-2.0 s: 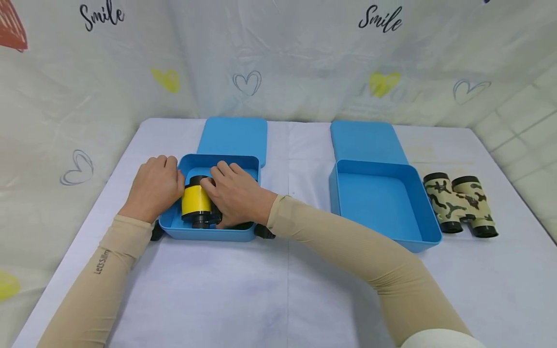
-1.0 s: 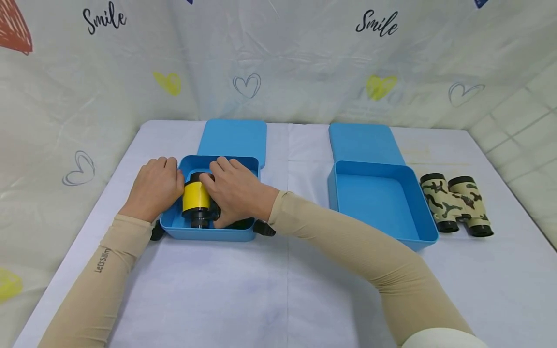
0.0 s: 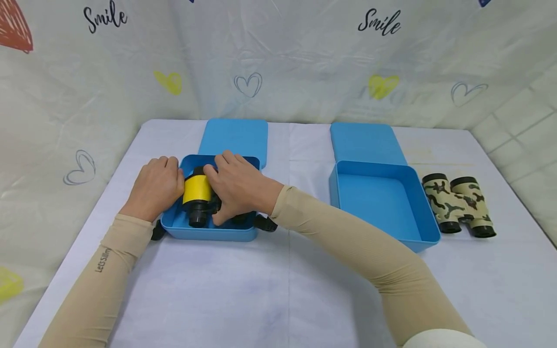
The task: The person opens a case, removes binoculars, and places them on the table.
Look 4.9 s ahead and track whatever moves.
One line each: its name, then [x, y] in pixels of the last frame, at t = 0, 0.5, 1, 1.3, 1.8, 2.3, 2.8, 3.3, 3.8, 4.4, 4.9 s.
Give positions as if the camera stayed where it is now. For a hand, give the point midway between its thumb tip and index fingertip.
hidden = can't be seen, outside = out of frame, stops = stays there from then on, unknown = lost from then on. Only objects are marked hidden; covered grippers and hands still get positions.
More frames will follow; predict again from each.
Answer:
yellow and black binoculars: [218, 195] [220, 198] [219, 198] [217, 197] [216, 196] [216, 195] [217, 195] [217, 194] [225, 190] [241, 188] [256, 183]
right hand: [218, 199] [222, 200] [219, 201] [216, 201] [218, 201] [218, 200] [217, 199] [218, 197] [226, 195] [241, 192] [257, 186]

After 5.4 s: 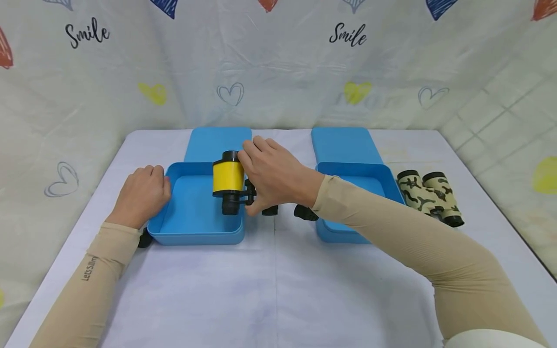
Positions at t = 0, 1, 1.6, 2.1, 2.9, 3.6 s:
yellow and black binoculars: [250, 183] [275, 187] [281, 187] [282, 192] [282, 199] hidden
right hand: [254, 187] [279, 192] [286, 193] [286, 197] [285, 203] unknown

